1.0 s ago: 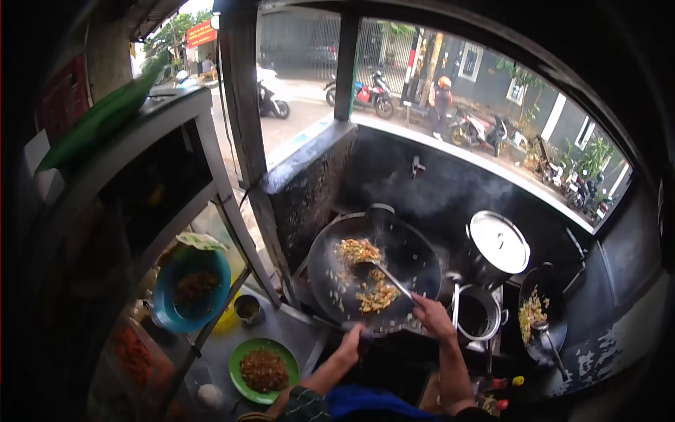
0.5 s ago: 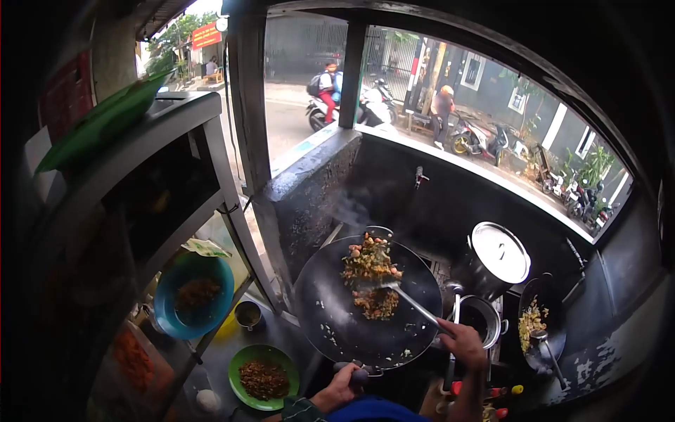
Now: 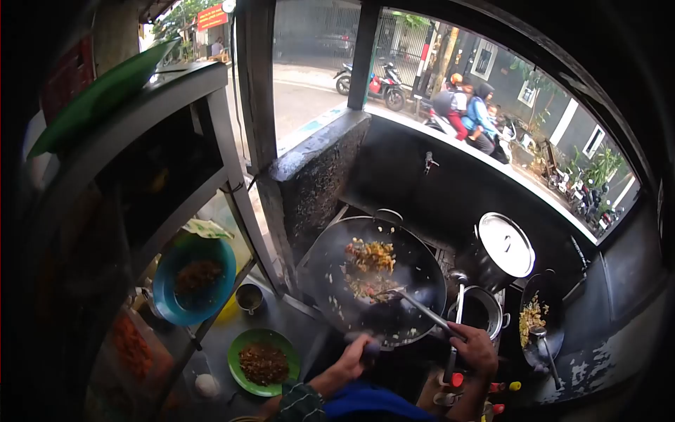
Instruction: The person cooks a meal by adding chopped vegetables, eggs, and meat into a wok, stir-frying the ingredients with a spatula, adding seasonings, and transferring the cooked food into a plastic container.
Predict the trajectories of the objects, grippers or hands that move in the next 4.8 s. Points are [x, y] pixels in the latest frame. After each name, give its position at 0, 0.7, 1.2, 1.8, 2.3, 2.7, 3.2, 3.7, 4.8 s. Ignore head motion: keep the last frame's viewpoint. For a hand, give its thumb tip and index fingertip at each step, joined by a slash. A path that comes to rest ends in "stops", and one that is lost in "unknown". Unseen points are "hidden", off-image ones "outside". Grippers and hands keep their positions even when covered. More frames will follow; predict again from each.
large black wok: [373, 281] [383, 256] [381, 256] [374, 279] [381, 253] stops
long metal spatula: [420, 307] [391, 313] [402, 289] [410, 274] [407, 276] [397, 266] [398, 270] [409, 262] [429, 274]
stir-fried vegetables, egg and meat: [371, 267] [378, 270] [374, 279] [381, 245] [375, 256] [370, 257] [368, 243] [364, 247] [367, 249]
left hand: [369, 339]/[373, 342] [359, 301]/[363, 306] [362, 303]/[363, 308] [362, 340]/[363, 340] [374, 302]/[368, 311] [356, 357]/[348, 361] [364, 356]/[355, 359] [362, 355]/[357, 347] [415, 350]/[413, 350]
right hand: [452, 340]/[451, 323] [417, 354]/[417, 335] [427, 317]/[424, 302] [431, 316]/[434, 298] [419, 304]/[421, 290] [407, 298]/[409, 283] [418, 308]/[419, 295] [419, 296]/[424, 282] [437, 308]/[442, 297]

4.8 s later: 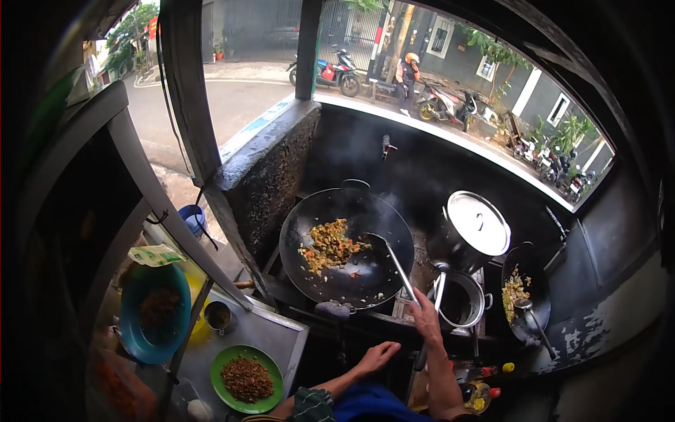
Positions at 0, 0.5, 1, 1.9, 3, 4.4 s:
long metal spatula: [399, 267] [425, 251] [374, 250] [347, 261] [371, 227] [394, 255]
clear plastic container with rice: [195, 403] [195, 403] [195, 403] [195, 403] [205, 402] [294, 304]
left hand: [397, 347]/[396, 346] [440, 353]/[437, 355] [295, 381]/[300, 379] outside/[204, 421] outside [292, 334]/[274, 321]
right hand: [413, 302]/[417, 289] [444, 303]/[440, 290] [406, 286]/[404, 267] [376, 282]/[367, 274] [408, 239]/[395, 233] [429, 286]/[427, 266]

